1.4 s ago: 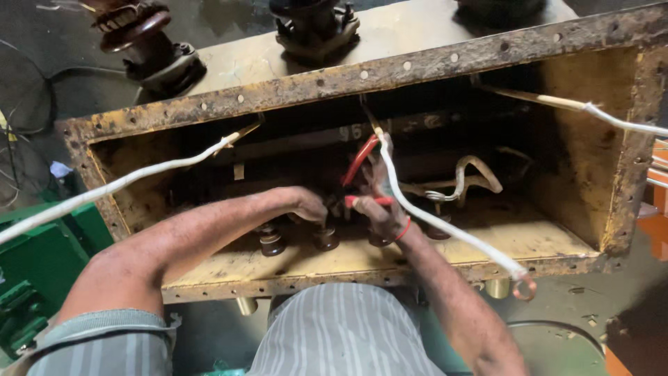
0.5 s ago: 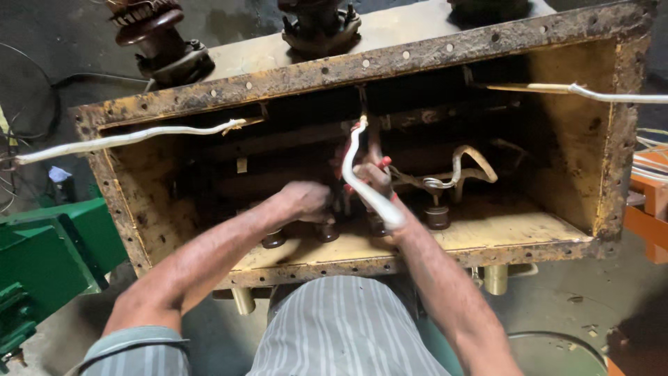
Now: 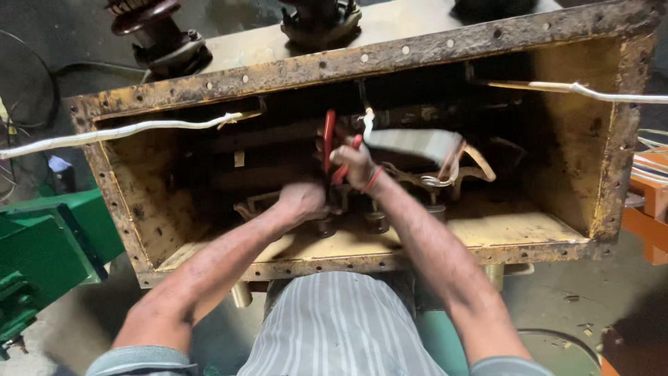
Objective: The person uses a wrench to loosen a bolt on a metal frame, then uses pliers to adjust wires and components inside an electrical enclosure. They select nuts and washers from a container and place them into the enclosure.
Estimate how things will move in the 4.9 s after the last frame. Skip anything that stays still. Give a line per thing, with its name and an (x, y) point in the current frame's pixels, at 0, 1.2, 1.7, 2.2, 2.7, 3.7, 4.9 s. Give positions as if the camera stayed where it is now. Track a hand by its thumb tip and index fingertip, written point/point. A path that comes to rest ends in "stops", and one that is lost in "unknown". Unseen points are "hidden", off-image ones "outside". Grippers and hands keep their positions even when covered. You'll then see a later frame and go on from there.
red-handled pliers: (334, 162) (322, 157) (350, 169) (356, 161) (314, 158) (315, 168) (318, 149)
left hand: (345, 211)/(325, 203) (372, 211)/(353, 207) (325, 218)/(332, 198) (326, 210)/(337, 201) (324, 220)/(329, 212) (327, 222)/(336, 212) (334, 219)/(335, 211)
right hand: (330, 150)/(312, 119) (327, 175)/(323, 164) (354, 180)/(349, 135) (358, 149)/(347, 130) (289, 151)/(285, 155) (285, 168)/(288, 171) (318, 155)/(307, 92)

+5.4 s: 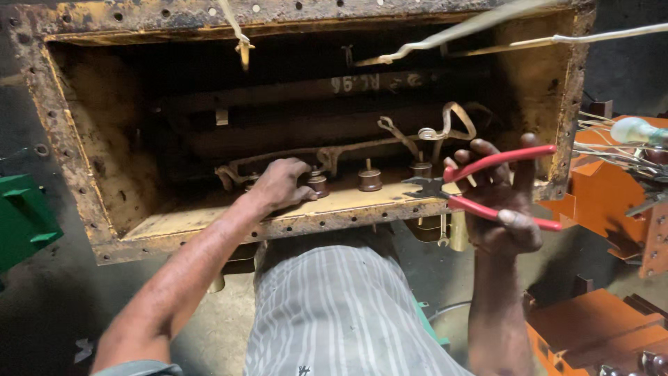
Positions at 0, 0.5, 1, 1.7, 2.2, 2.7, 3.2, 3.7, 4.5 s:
red-handled pliers: (475, 188) (365, 133) (324, 138) (499, 189) (502, 233) (501, 225) (493, 147) (526, 236) hidden
long taped lead with ring end: (399, 134) (399, 134) (399, 134) (399, 134) (402, 140) (382, 156) (393, 159) (389, 160) (383, 161)
left hand: (318, 196)/(310, 173) (322, 191)/(311, 170) (321, 188)/(317, 183) (319, 192)/(310, 179) (388, 125)/(385, 116) (356, 156)/(369, 147) (383, 162)/(374, 162) (369, 188)/(365, 183) (366, 176)/(366, 170)
right hand: (503, 216)/(527, 138) (372, 140)/(388, 66) (328, 138)/(317, 126) (520, 206)/(542, 173) (527, 242)/(535, 216) (512, 230)/(518, 191) (510, 167)/(545, 98) (534, 212)/(535, 218) (487, 215)/(497, 210)

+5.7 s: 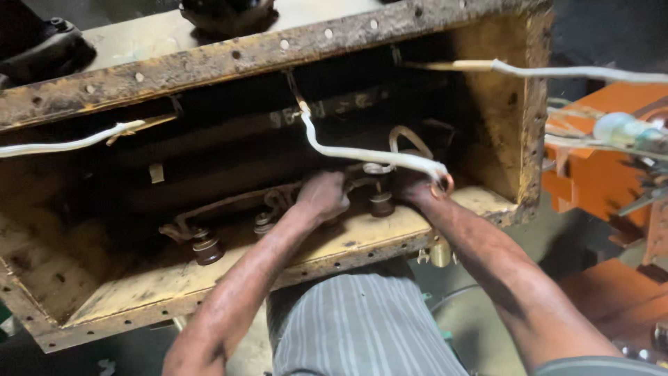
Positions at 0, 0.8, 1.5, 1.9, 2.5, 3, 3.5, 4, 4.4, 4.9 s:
red-handled pliers: hidden hidden (466, 244) (466, 244) (457, 242) (458, 248) (489, 291) (349, 183) (335, 156) (304, 161)
long taped lead with ring end: (360, 183) (360, 182) (345, 184) (345, 192) (345, 189) (345, 188) (345, 184) (330, 191) (325, 190) (332, 190)
left hand: (342, 196)/(343, 188) (342, 200)/(350, 186) (311, 196)/(320, 187) (304, 212)/(310, 199) (305, 205)/(319, 179) (304, 206)/(313, 183) (312, 198)/(322, 186) (312, 204)/(316, 194) stops
right hand: (368, 184)/(382, 170) (369, 177)/(384, 163) (467, 228)/(485, 221) (415, 218)/(460, 195) (443, 220)/(475, 208) (440, 206)/(446, 204) (497, 291)/(516, 264) (366, 176)/(346, 149) (354, 163)/(337, 97) (299, 156)/(279, 132)

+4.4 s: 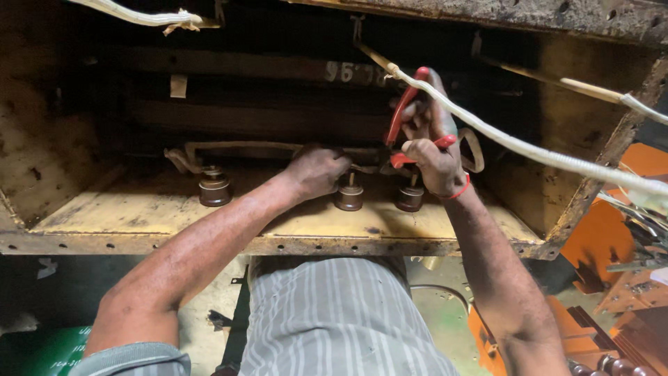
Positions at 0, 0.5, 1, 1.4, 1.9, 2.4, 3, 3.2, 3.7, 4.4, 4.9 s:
red-handled pliers: (404, 138) (366, 132) (381, 199) (378, 206) (371, 201) (513, 210) (583, 183) (568, 131) (574, 160) (543, 130) (542, 141)
arched taped lead with ring end: (470, 141) (470, 141) (470, 141) (470, 141) (470, 141) (470, 141) (463, 139) (457, 138) (454, 147) (441, 138) (442, 154)
long taped lead with ring end: (366, 168) (374, 170) (360, 173) (354, 177) (371, 174) (386, 172) hidden hidden hidden hidden hidden
left hand: (343, 179)/(347, 167) (343, 176)/(347, 167) (347, 180)/(350, 175) (332, 196)/(333, 191) (344, 199)/(337, 197) (358, 172)/(347, 175) (411, 160)/(406, 140) (426, 162)/(420, 161) (420, 179)/(416, 177) (408, 169)/(391, 166) (410, 197)/(399, 190)
right hand: (415, 151)/(420, 71) (357, 123)/(340, 89) (373, 208)/(376, 178) (373, 216)/(365, 187) (377, 211)/(354, 179) (543, 254)/outside (614, 209)/outside (606, 145)/(657, 67) (597, 184)/(648, 107) (570, 101)/(601, 76) (525, 131)/(566, 87)

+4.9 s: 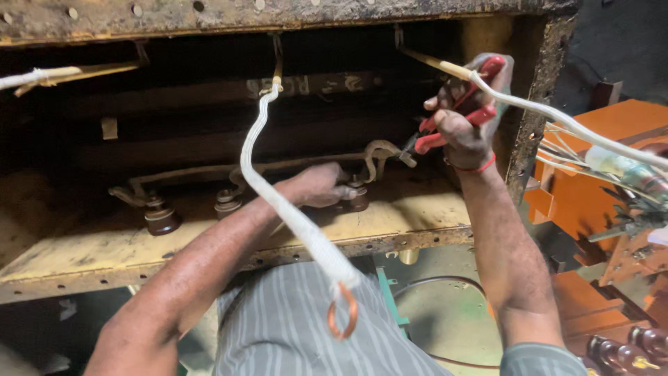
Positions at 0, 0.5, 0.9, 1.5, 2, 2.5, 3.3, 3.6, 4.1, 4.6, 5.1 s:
red-handled pliers: (449, 123) (458, 130) (454, 112) (477, 131) (481, 255) (430, 222) hidden hidden hidden hidden hidden
arched taped lead with ring end: (378, 149) (374, 159) (382, 148) (387, 136) (379, 141) (379, 141) hidden hidden hidden hidden hidden
left hand: (360, 195)/(353, 190) (369, 190)/(368, 180) (373, 188)/(368, 181) (370, 180)/(360, 177) (297, 255)/(290, 231) (259, 333)/(249, 318) (160, 351)/(150, 343) outside outside outside outside
right hand: (441, 114)/(472, 65) (470, 100)/(502, 65) (459, 50)/(474, 25) (517, 113)/(544, 68) (502, 222)/(525, 212) (428, 183)/(443, 179) (144, 249)/(142, 237) (14, 321)/(9, 313) outside outside outside

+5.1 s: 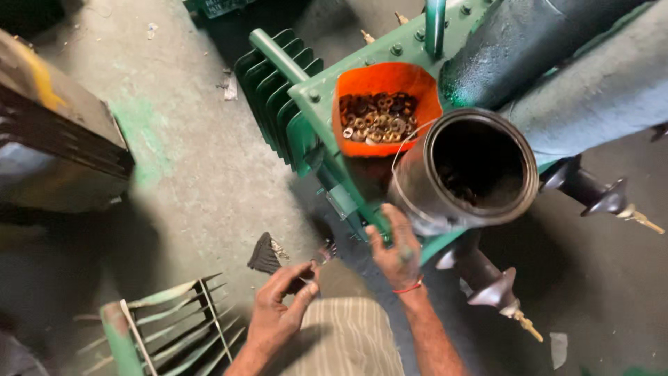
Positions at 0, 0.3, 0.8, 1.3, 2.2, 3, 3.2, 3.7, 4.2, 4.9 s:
brass nut: hidden hidden hidden hidden (379, 170) (331, 102) (330, 91) (329, 84) (334, 90) hidden
shiny brass nut: hidden hidden hidden hidden hidden hidden hidden hidden (383, 144) (330, 104)
left hand: (314, 290)/(310, 268) (294, 210)/(290, 196) (309, 109)/(314, 104) (318, 80)/(324, 82) (322, 99)/(333, 104) (333, 91)/(345, 117) (326, 86)/(341, 104) (324, 77)/(337, 96) (330, 81)/(346, 105) (327, 97)/(341, 117)
right hand: (375, 231)/(387, 215) (400, 226)/(407, 224) (375, 196)/(382, 189) (382, 159)/(390, 150) (372, 177)/(387, 166) (378, 147)/(394, 143) (381, 151)/(391, 143) (376, 161)/(383, 147) (378, 152)/(392, 142) (377, 158)/(382, 150)

